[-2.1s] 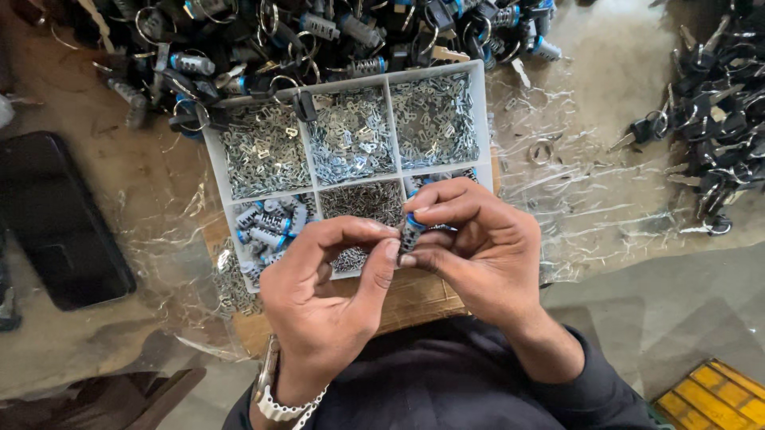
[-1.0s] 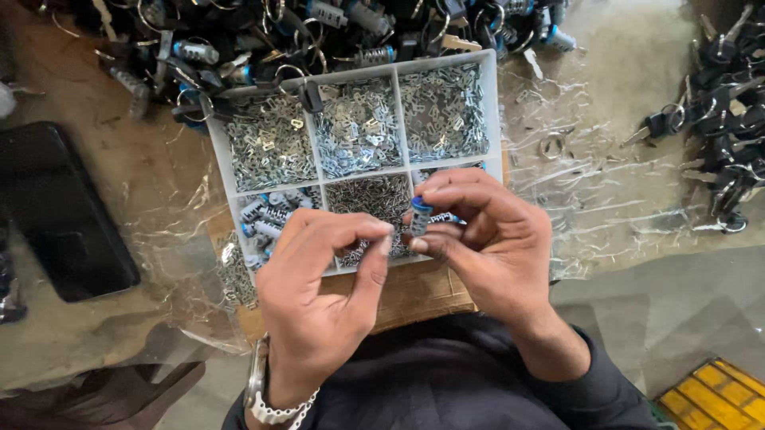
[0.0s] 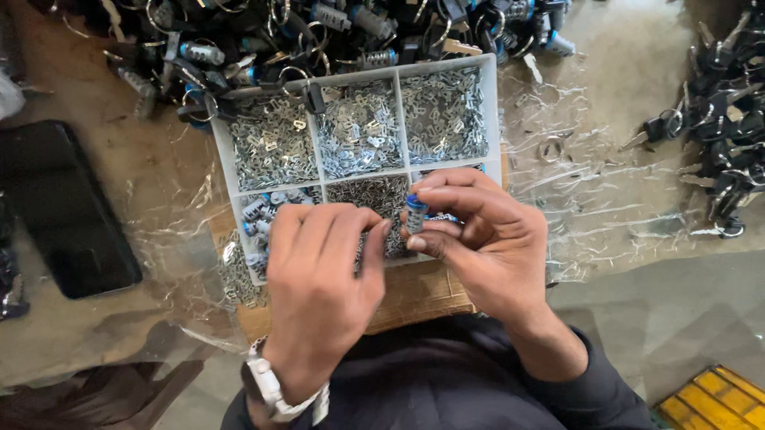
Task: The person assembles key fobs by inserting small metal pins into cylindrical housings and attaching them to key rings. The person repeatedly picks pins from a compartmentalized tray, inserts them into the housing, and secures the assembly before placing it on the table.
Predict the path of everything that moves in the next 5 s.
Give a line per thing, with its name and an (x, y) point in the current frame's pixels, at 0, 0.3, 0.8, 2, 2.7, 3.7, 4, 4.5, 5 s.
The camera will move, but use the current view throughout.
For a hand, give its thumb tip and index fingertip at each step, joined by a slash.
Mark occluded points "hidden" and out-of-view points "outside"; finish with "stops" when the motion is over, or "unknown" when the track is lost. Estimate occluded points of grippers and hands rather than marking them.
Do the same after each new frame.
grey lock cylinder with blue cap: (414, 215) (416, 213) (412, 215) (407, 232) (414, 214) (413, 222) (408, 231) (573, 315) (533, 331)
left hand: (381, 228)/(376, 218) (389, 223)/(384, 208) (372, 224)/(374, 206) (395, 239)/(384, 233) (385, 227)/(382, 213) (389, 239)/(384, 224) (390, 245)/(384, 236) (595, 229)/(588, 221) (506, 296)/(576, 265)
right hand: (418, 236)/(423, 196) (419, 234)/(423, 196) (416, 233)/(422, 199) (411, 246)/(418, 222) (418, 234)/(422, 198) (417, 237)/(431, 210) (411, 239)/(422, 220) (559, 338)/(590, 305) (525, 352)/(551, 317)

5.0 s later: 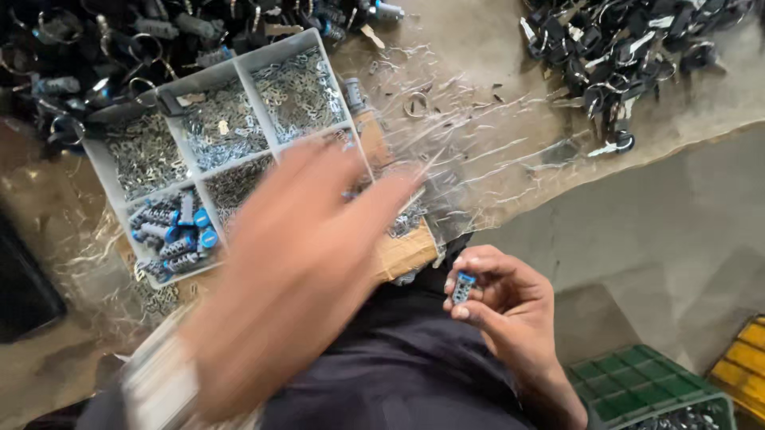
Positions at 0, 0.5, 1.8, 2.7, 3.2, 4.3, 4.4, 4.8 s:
grey lock cylinder with blue cap: (461, 288) (539, 206) (318, 335) (318, 336) (334, 323) (361, 315) (356, 319) (351, 345)
left hand: (355, 233)/(395, 184) (437, 229)/(440, 207) (257, 332)/(229, 306) (285, 346)/(271, 335) (259, 321)/(222, 305) (341, 321)/(337, 312) (339, 328)/(334, 321) (336, 344)/(320, 332)
right hand: (460, 311)/(473, 269) (522, 235)/(551, 197) (325, 351)/(310, 322) (326, 348)/(307, 320) (341, 342)/(324, 309) (370, 327)/(357, 296) (363, 334)/(350, 302) (357, 362)/(345, 330)

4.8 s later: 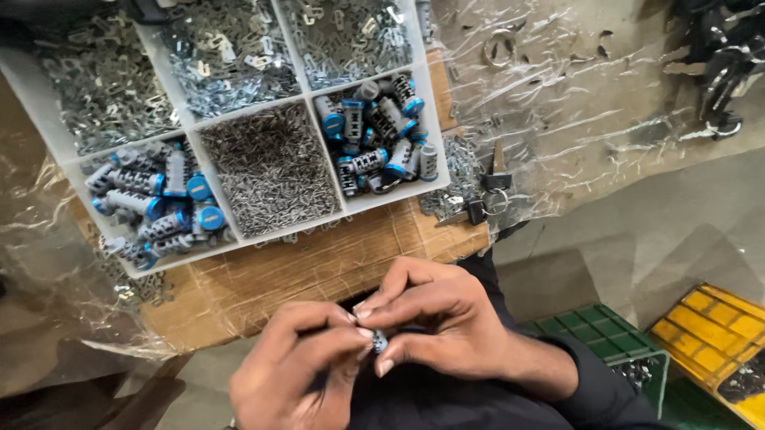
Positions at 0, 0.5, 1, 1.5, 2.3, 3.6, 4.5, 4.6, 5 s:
grey lock cylinder with blue cap: (378, 340) (421, 297) (416, 300) (394, 297) (375, 334) (391, 322) (446, 295) (431, 290) (436, 290)
left hand: (357, 336)/(340, 324) (348, 284)/(327, 239) (362, 297)/(339, 255) (330, 319)/(327, 304) (369, 335)/(357, 320) (380, 344)/(389, 328) (381, 295)/(404, 265) (347, 287)/(362, 259) (428, 308)/(429, 304)
right hand: (384, 359)/(372, 324) (420, 319)/(416, 271) (418, 322)/(415, 280) (401, 319)/(394, 274) (385, 350)/(370, 314) (398, 346)/(386, 307) (445, 317)/(450, 272) (433, 311)/(435, 268) (440, 305)/(443, 266)

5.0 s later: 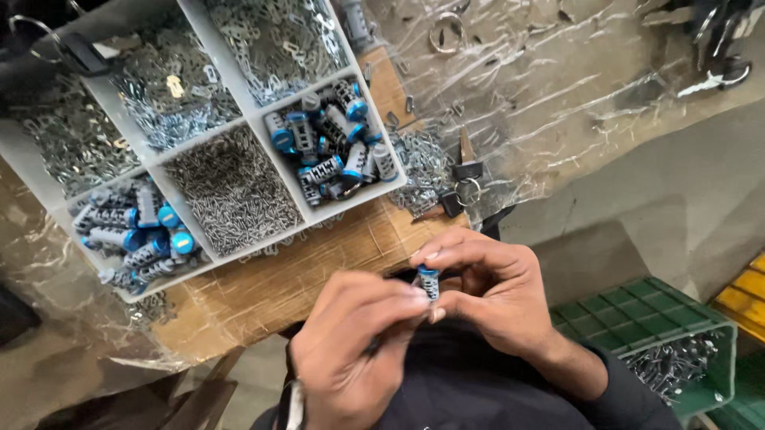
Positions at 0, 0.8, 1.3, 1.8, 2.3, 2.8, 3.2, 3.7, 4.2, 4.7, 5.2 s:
grey lock cylinder with blue cap: (428, 284) (393, 317) (461, 277) (472, 272) (371, 306) (374, 296) (421, 335) (442, 319) (531, 210) (358, 337) hidden
pair of black-headed keys on a ring: (463, 186) (463, 186) (463, 186) (463, 186) (463, 186) (463, 186) (463, 186) (463, 186) (391, 248) (325, 373) hidden
left hand: (413, 305)/(408, 301) (377, 340)/(375, 331) (413, 357)/(406, 332) (380, 262)/(384, 253) (344, 336)/(331, 328) (360, 312)/(347, 308) (413, 354)/(406, 333) (445, 326)/(434, 274) (395, 261)/(382, 233) (315, 375)/(314, 358) (257, 194)/(240, 190)
right hand: (435, 299)/(432, 260) (402, 342)/(392, 295) (472, 313)/(458, 247) (476, 304)/(475, 248) (386, 324)/(369, 286) (382, 326)/(368, 277) (434, 359)/(416, 320) (459, 341)/(441, 302) (545, 217)/(541, 189) (341, 357)/(324, 315) (347, 141)/(309, 124)

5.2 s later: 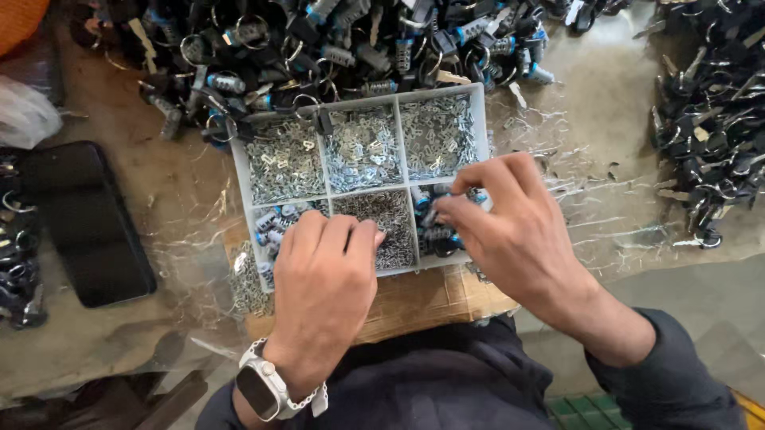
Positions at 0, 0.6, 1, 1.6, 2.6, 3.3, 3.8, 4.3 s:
grey lock cylinder with blue cap: (435, 214) (443, 214) (410, 227) (405, 236) (405, 229) (412, 220) (405, 231) (398, 239)
left hand: (378, 238)/(369, 233) (376, 230)/(370, 214) (374, 239)/(366, 225) (384, 240)/(376, 225) (390, 230)/(377, 216) (393, 236)/(389, 226) (390, 240)/(383, 233) (388, 248)/(378, 240)
right hand: (452, 220)/(436, 203) (464, 224)/(447, 201) (407, 255)/(406, 214) (408, 251)/(413, 216) (411, 240)/(414, 215) (417, 236)/(420, 199) (413, 243)/(412, 218) (408, 248)/(405, 231)

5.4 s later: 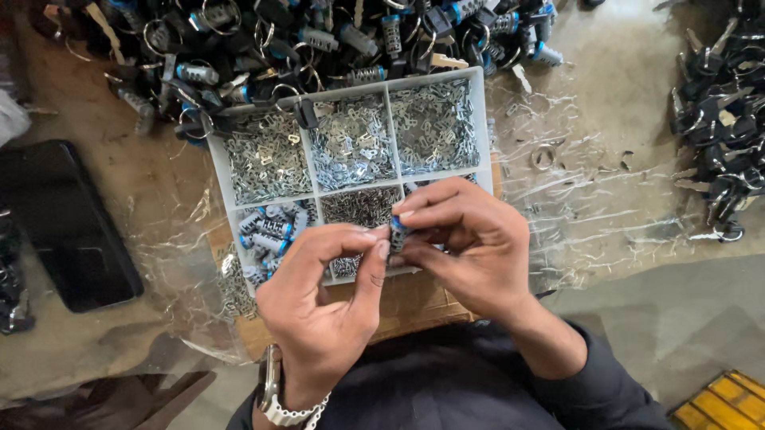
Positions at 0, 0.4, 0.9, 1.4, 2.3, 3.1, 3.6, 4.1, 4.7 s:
grey lock cylinder with blue cap: (397, 235) (404, 219) (406, 224) (403, 227) (391, 242) (404, 226) (409, 215) (406, 231) (406, 221)
left hand: (378, 243)/(366, 236) (372, 244)/(363, 233) (368, 242)/(359, 231) (373, 243)/(364, 234) (379, 253)/(364, 242) (391, 241)/(380, 232) (375, 253)/(371, 239) (394, 239)/(383, 232) (381, 243)/(374, 228)
right hand: (407, 245)/(410, 220) (414, 233)/(414, 197) (411, 238)/(416, 207) (410, 244)/(410, 214) (401, 257)/(396, 236) (407, 241)/(412, 214) (413, 230)/(419, 200) (411, 242)/(415, 223) (414, 238)/(418, 209)

